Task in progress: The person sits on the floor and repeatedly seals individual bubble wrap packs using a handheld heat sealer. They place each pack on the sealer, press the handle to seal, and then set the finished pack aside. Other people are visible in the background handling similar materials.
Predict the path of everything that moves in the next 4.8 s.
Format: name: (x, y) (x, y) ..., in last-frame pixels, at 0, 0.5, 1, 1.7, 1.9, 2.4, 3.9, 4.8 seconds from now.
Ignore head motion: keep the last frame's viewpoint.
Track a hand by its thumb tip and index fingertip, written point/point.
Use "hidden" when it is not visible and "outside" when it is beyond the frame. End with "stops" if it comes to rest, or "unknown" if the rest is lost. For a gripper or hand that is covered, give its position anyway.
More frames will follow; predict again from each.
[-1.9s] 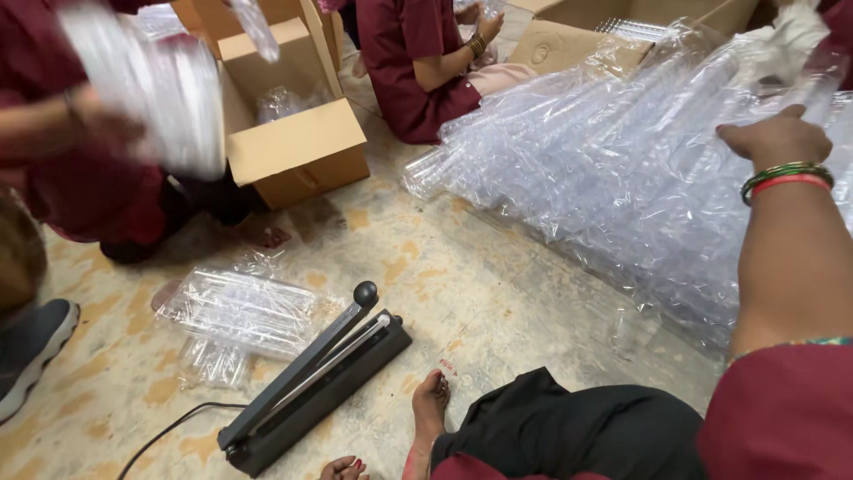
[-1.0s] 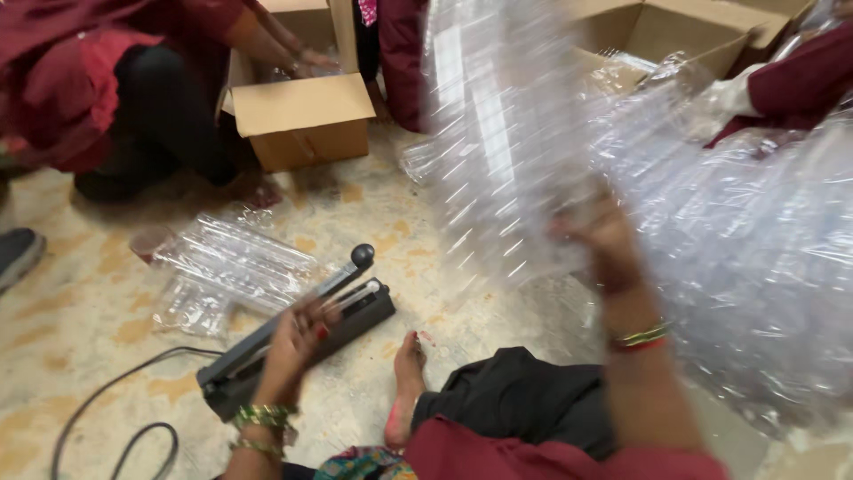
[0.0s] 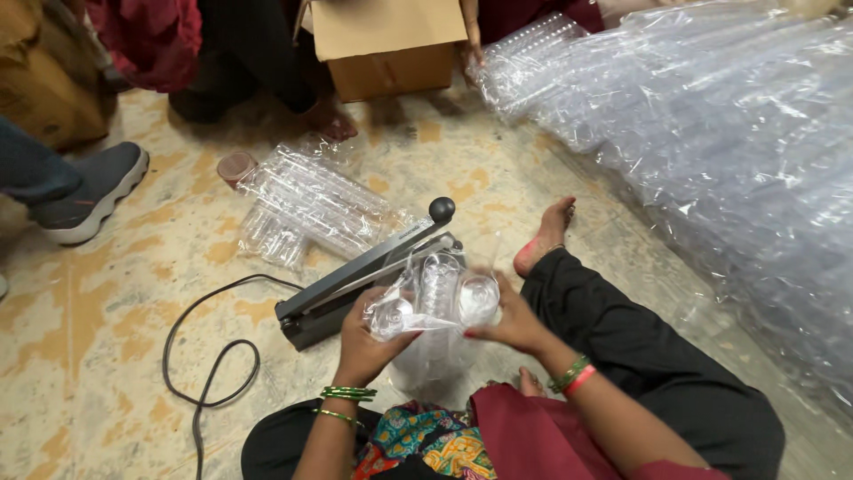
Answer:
black heat sealer: (367, 287) (367, 287) (367, 287) (367, 287) (367, 287) (367, 287) (397, 272) (394, 270)
clear plastic pack: (432, 317) (417, 321) (434, 321) (458, 326) (451, 309) (533, 282) (455, 328) (452, 333)
left hand: (418, 330)/(401, 297) (357, 298)/(342, 305) (385, 290)/(366, 285) (387, 300)/(383, 299) (401, 244)/(397, 243) (474, 182)/(456, 190) (365, 259)/(360, 269) (431, 340)/(407, 354)
right hand: (466, 333)/(474, 271) (489, 270)/(500, 264) (516, 275)/(528, 270) (504, 326)/(495, 274) (475, 363)/(471, 334) (570, 312)/(556, 301) (463, 194)/(466, 208) (450, 191)/(468, 205)

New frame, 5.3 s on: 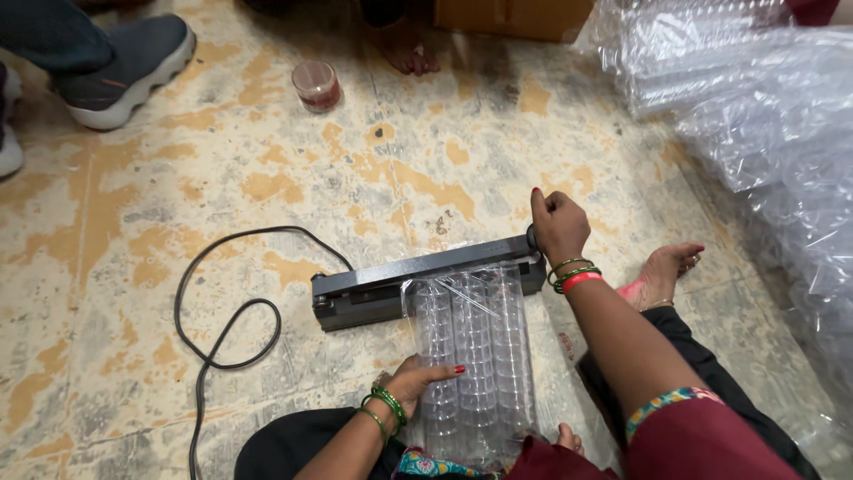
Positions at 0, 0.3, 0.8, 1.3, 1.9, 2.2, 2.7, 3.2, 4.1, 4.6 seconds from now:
black heat sealer: (429, 277) (430, 276) (420, 294) stops
clear plastic pack: (472, 360) (472, 356) (525, 363) (604, 144) (426, 138) stops
clear plastic pack: hidden hidden hidden hidden hidden outside outside (556, 326) (489, 430) (494, 373)
left hand: (456, 371)/(440, 362) (461, 357)/(457, 342) (479, 408)/(475, 335) (460, 386)/(466, 361) (440, 365)/(452, 349) (466, 337)/(455, 320) (474, 364)/(480, 319) (514, 275)/(522, 224) (409, 373)/(424, 357) (442, 281)/(452, 279)
right hand: (534, 191)/(543, 212) (542, 182)/(558, 185) (569, 427)/(567, 373) (595, 175)/(644, 139) outside outside outside (585, 448)/(634, 361) (638, 375)/(621, 360) (526, 408)/(539, 350)

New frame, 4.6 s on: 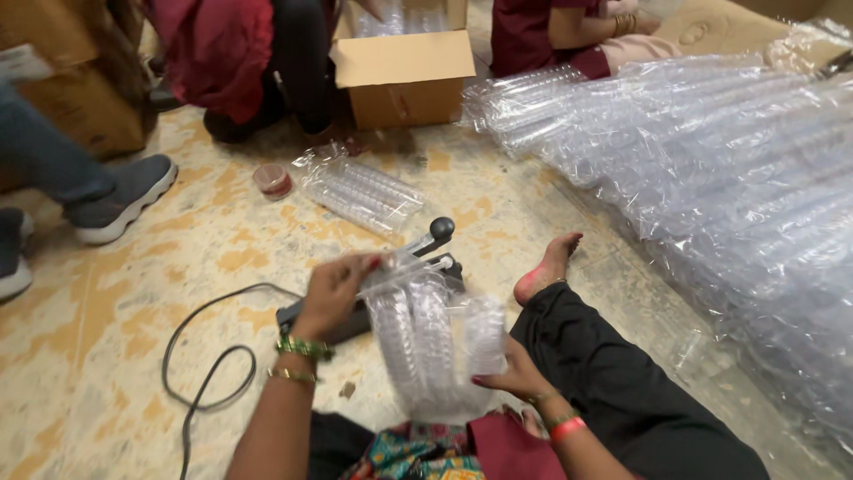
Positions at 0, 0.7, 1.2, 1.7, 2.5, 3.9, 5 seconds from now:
black heat sealer: (371, 293) (371, 293) (371, 293) (386, 302) (378, 298) stops
clear plastic pack: (433, 340) (467, 363) (424, 356) (435, 360) (426, 357) (518, 198) (341, 192)
left hand: (372, 265)/(382, 267) (388, 265)/(382, 266) (353, 265)/(350, 268) (349, 286)/(350, 293) (345, 287)/(337, 284) (439, 386)/(436, 369) (418, 356)/(415, 342)
right hand: (475, 379)/(479, 333) (502, 353)/(486, 350) (487, 257)/(477, 254) (451, 232)/(459, 248) (438, 230)/(457, 243) (519, 225)/(545, 199) (744, 141)/outside

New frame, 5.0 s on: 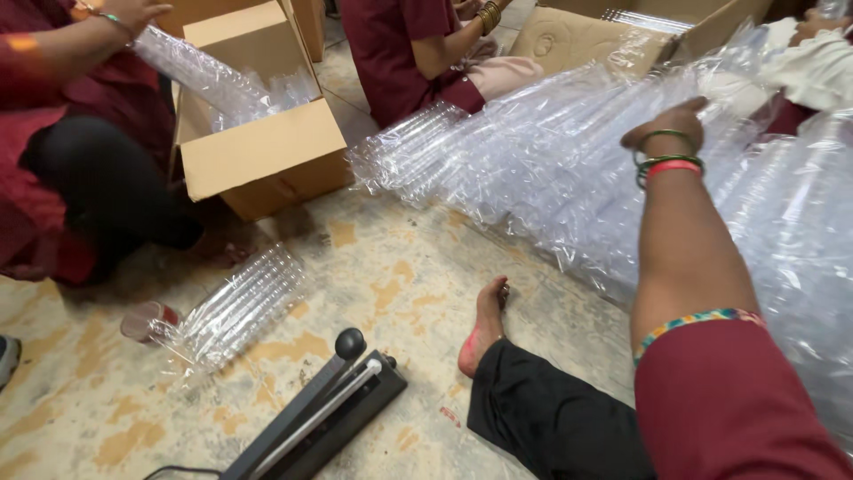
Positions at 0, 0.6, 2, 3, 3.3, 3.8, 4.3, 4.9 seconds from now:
black heat sealer: (315, 420) (315, 420) (315, 420) (315, 420) (315, 420) (301, 429) (324, 435) (303, 441)
clear plastic pack: (713, 113) (577, 242) outside (469, 422) (405, 474) (399, 472) outside outside
left hand: (385, 466)/(378, 446) (400, 333)/(411, 295) outside (364, 327)/(360, 331) (286, 411)/(283, 417) (285, 408)/(280, 416) (302, 422)/(296, 437) (267, 424)/(253, 426)
right hand: (626, 141)/(718, 104) (673, 412)/(635, 305) (469, 396)/(440, 386) (519, 442)/(503, 424) outside/(443, 450) (358, 296)/(370, 289) (381, 330)/(405, 328) (365, 332)/(388, 331)

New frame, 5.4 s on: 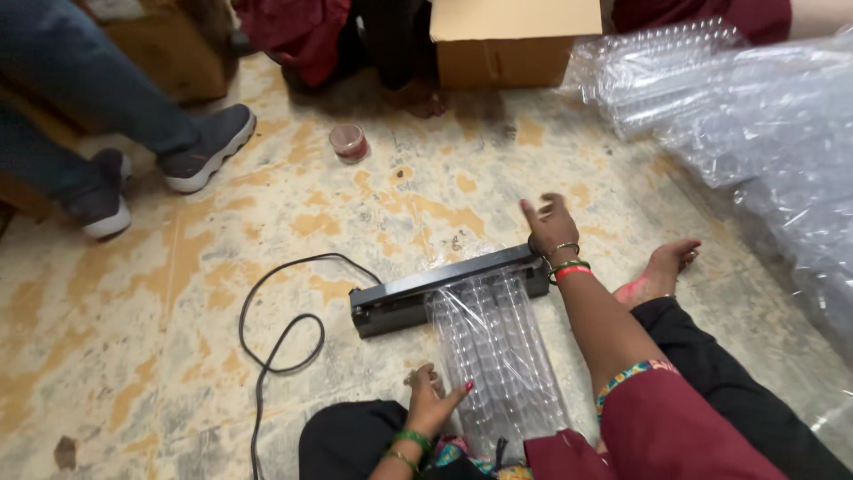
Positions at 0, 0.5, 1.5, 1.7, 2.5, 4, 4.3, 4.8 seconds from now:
clear plastic pack: (493, 357) (569, 350) (433, 181) stops
clear plastic pack: hidden hidden hidden hidden outside (498, 362) (490, 376) (495, 373)
left hand: (468, 381)/(431, 355) (493, 377)/(485, 348) (477, 403)/(477, 386) (472, 398)/(472, 380) (507, 390)/(507, 361) (455, 333)/(428, 327) (443, 338)/(425, 334) (435, 344)/(433, 337)
right hand: (521, 205)/(544, 200) (597, 375)/(598, 349) (660, 193)/(666, 176) outside outside (621, 330)/(637, 333) (596, 326)/(622, 316) (568, 394)/(575, 314)

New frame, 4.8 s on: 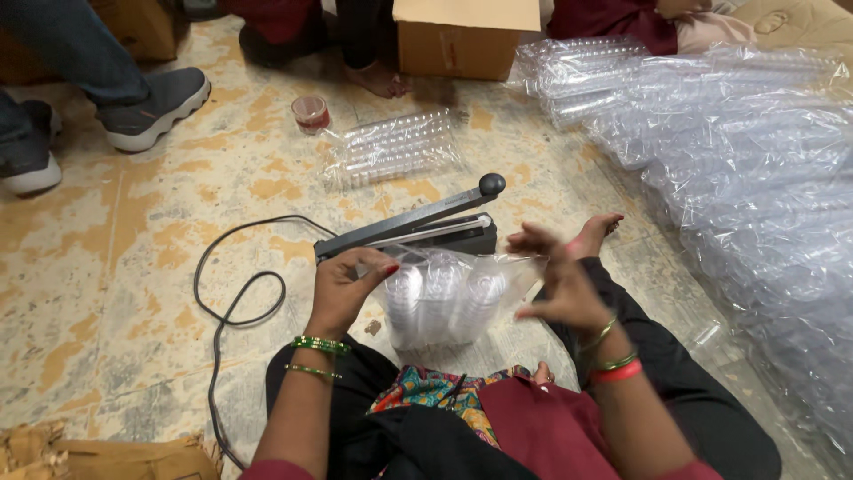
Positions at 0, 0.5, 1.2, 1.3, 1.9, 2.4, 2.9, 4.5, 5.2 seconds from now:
clear plastic pack: (446, 296) (516, 290) (445, 331) (437, 326) (467, 321) (469, 331) (459, 337) (563, 129) (396, 176)
left hand: (394, 271)/(393, 266) (485, 168)/(480, 170) (394, 223)/(386, 225) (382, 222)/(376, 224) (404, 264)/(363, 266) (443, 304)/(433, 305) (437, 296)/(430, 291) (475, 317)/(461, 304) (436, 342)/(436, 324)
right hand: (506, 316)/(514, 251) (537, 337)/(534, 309) (489, 344)/(474, 326) (478, 341)/(465, 319) (544, 158)/(522, 159) (487, 199)/(497, 216) (477, 198)/(493, 215) (565, 198)/(595, 166) (832, 149)/outside

